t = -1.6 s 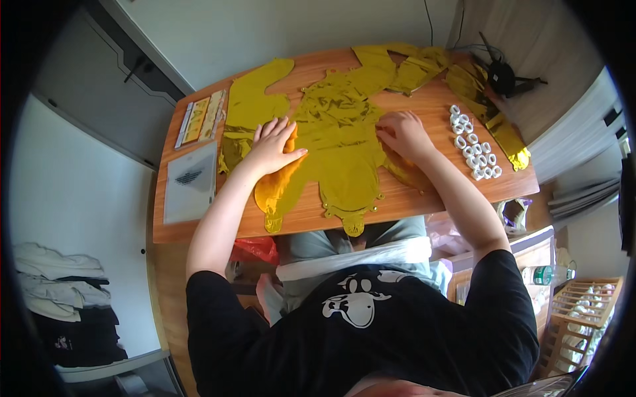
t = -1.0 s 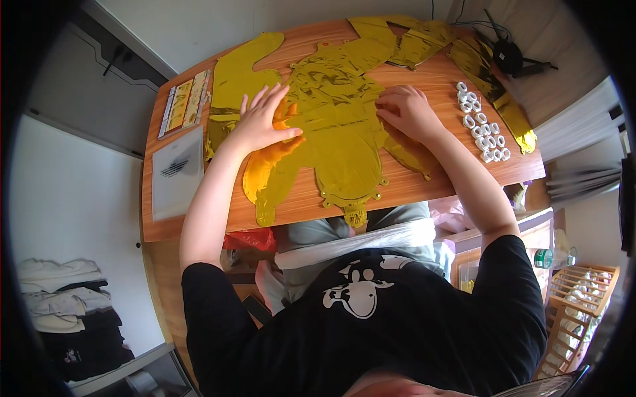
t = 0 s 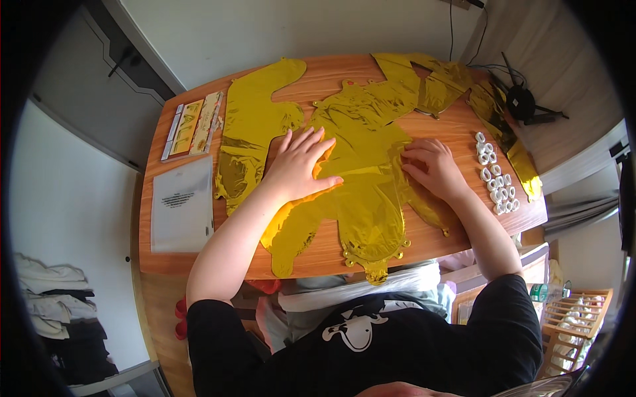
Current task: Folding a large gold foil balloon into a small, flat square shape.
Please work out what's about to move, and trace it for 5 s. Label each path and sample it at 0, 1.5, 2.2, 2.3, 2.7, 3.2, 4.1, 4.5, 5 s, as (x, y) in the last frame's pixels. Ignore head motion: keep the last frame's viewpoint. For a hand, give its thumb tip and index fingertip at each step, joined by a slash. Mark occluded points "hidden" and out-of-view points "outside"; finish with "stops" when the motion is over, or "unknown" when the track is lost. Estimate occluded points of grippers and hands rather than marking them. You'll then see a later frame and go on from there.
right hand: (409, 167)/(408, 154) (392, 83)/(406, 68) (352, 90)/(360, 81) (360, 96)/(363, 88) (411, 166)/(406, 157) (411, 169)/(406, 159) (389, 122)/(383, 115) (360, 95)/(360, 83) (347, 103)/(361, 83)

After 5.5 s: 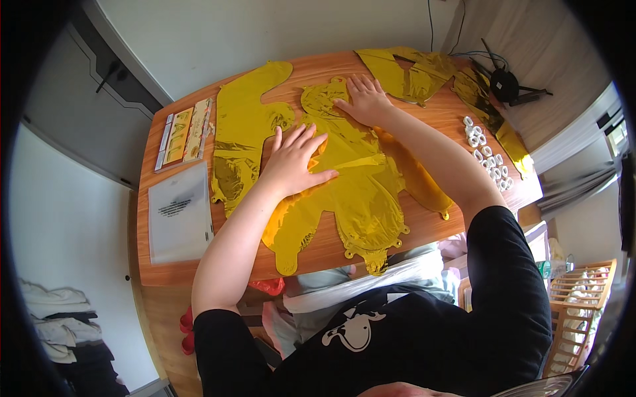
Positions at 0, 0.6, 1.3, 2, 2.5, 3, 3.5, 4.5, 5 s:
large gold foil letter balloon: (351, 169) (359, 164) (357, 165) (348, 168) (346, 168) (346, 170) (346, 171) (339, 169) (327, 165)
right hand: (334, 103)/(351, 76) (345, 87)/(361, 66) (443, 184)/(449, 173) (378, 190)/(362, 169) (376, 145)/(370, 137) (370, 145)/(365, 122) (357, 158)/(359, 121) (348, 167)/(352, 120) unknown

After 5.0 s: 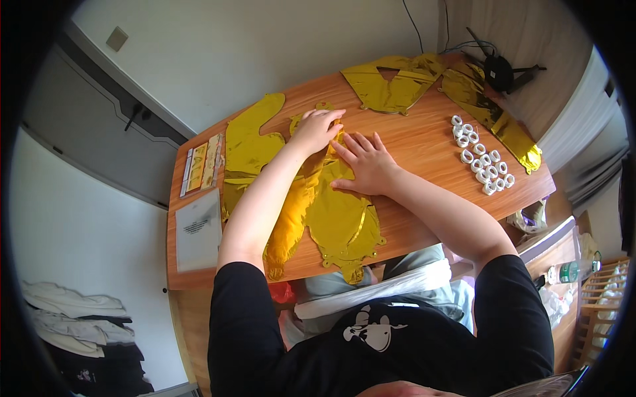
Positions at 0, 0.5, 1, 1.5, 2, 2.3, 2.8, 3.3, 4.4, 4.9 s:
left hand: (340, 124)/(343, 110) (343, 131)/(341, 109) (345, 132)/(342, 106) (344, 132)/(337, 106) (340, 126)/(332, 99) (347, 159)/(346, 148) (358, 225)/(366, 208) (313, 217)/(323, 204) (319, 221)/(331, 217) (343, 228)/(333, 191)

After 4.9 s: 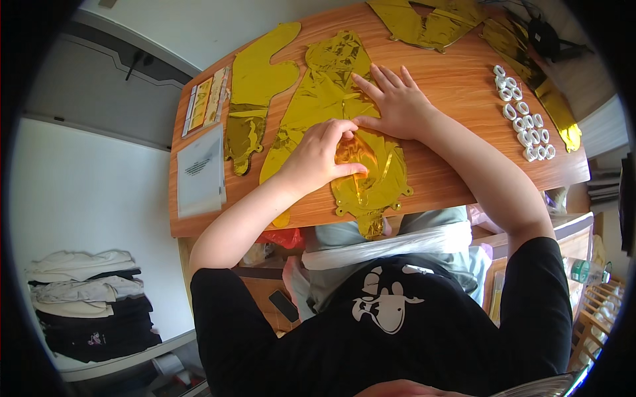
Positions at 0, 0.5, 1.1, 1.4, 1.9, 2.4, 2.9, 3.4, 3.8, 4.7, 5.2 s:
large gold foil letter balloon: (343, 123) (343, 124) (343, 124) (343, 125) (343, 126) (338, 127) (339, 127) (337, 126) (353, 126) (363, 126) (367, 124)
left hand: (363, 171)/(355, 126) (362, 173)/(344, 112) (359, 173)/(349, 112) (358, 178)/(351, 115) (356, 192)/(356, 121) (321, 153)/(306, 106) (264, 197)/(250, 193) (249, 188)/(249, 185) (344, 151)/(332, 110) (350, 135)/(337, 88) (349, 137)/(339, 88)

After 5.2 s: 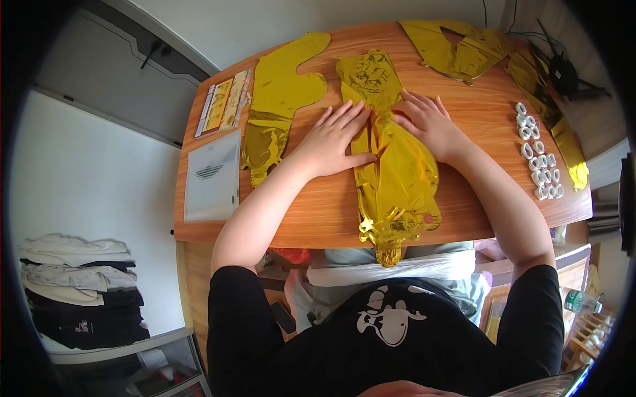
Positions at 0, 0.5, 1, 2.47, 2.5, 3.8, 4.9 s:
left hand: (371, 159)/(366, 109) (377, 165)/(377, 115) (371, 154)/(379, 114) (348, 134)/(345, 85) (348, 134)/(344, 84) (380, 167)/(385, 125) (385, 199)/(396, 127)
right hand: (399, 122)/(397, 106) (406, 123)/(399, 109) (383, 187)/(364, 176) (375, 205)/(354, 190) (375, 206)/(355, 190) (411, 125)/(404, 118) (443, 195)/(422, 183)

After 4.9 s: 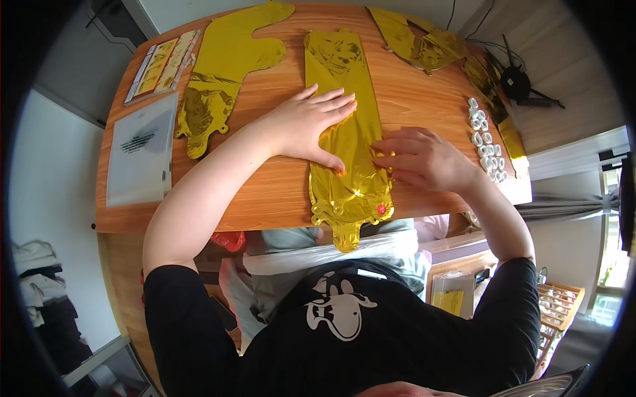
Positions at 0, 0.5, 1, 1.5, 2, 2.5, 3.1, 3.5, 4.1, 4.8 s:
right hand: (400, 172)/(380, 160) (389, 169)/(381, 138) (393, 167)/(386, 138) (396, 162)/(377, 162) (368, 161)/(354, 149) (362, 175)/(352, 154) (371, 164)/(370, 121) (364, 183)/(362, 110) (344, 177)/(343, 169) (385, 162)/(375, 145)

